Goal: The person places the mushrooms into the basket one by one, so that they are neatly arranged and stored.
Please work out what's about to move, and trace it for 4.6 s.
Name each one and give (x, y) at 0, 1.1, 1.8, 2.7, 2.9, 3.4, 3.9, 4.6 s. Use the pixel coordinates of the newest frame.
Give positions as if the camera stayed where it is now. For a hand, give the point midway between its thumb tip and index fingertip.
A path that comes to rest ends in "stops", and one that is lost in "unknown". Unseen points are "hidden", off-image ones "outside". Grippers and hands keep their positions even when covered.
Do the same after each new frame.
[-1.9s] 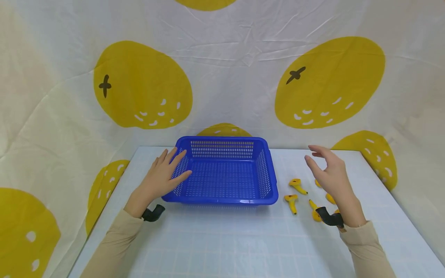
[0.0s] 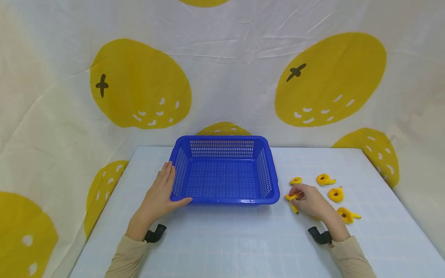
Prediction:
yellow chanterelle mushroom: (292, 202) (292, 192) (290, 171) (275, 148) (268, 145) (251, 136) (227, 131) (206, 136)
right hand: (290, 201) (293, 190) (291, 168) (277, 146) (270, 142) (250, 134) (226, 129) (204, 134)

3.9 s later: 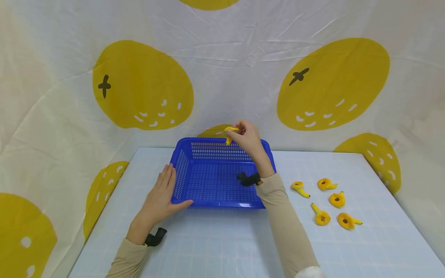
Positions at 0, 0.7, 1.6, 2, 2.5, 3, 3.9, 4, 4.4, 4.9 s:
yellow chanterelle mushroom: (230, 134) (208, 138) (206, 156) (206, 163) (206, 167) stops
right hand: (229, 132) (206, 136) (203, 155) (202, 161) (203, 165) stops

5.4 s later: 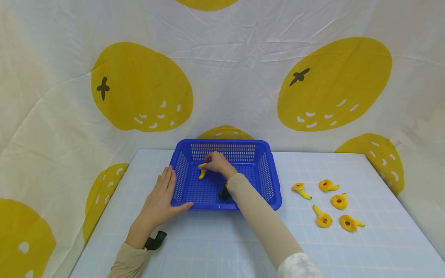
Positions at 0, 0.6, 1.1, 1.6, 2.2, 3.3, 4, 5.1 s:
yellow chanterelle mushroom: (300, 190) (300, 190) (300, 190) (300, 190) (300, 190) (300, 190) (302, 190) (304, 179)
right hand: (202, 165) (203, 153) (211, 143) (229, 139) (282, 141) (298, 185) (300, 190) (301, 177)

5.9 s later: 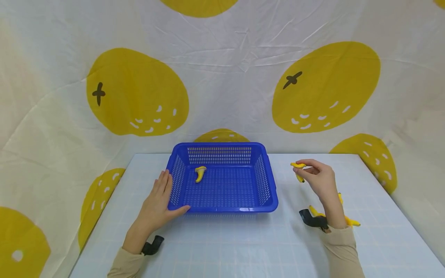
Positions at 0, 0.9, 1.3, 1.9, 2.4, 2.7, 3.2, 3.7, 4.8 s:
yellow chanterelle mushroom: (299, 171) (279, 150) (267, 146) (244, 143) (229, 145) (224, 151) (221, 161) (222, 170) (221, 174)
right hand: (297, 166) (277, 146) (263, 141) (241, 138) (227, 141) (221, 149) (219, 158) (219, 168) (220, 172)

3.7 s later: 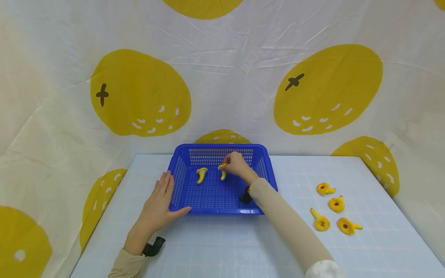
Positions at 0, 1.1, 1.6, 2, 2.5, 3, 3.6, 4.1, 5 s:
right hand: (220, 169) (222, 174) (222, 173) (221, 173) (220, 173) (220, 166) (220, 157) (232, 153) (297, 156)

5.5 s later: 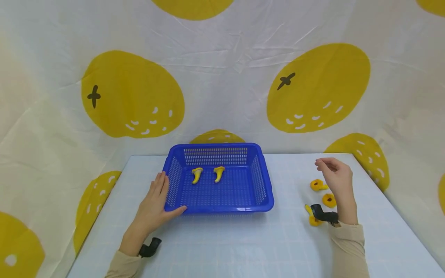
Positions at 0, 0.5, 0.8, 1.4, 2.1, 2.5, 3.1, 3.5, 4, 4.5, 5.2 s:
yellow chanterelle mushroom: (318, 185) (318, 185) (318, 185) (318, 185) (316, 184) (315, 184) (320, 179) (318, 172) (313, 168) (304, 165) (296, 163)
right hand: (320, 160) (322, 168) (321, 173) (321, 183) (318, 184) (318, 185) (320, 180) (317, 171) (314, 167) (308, 162) (298, 158)

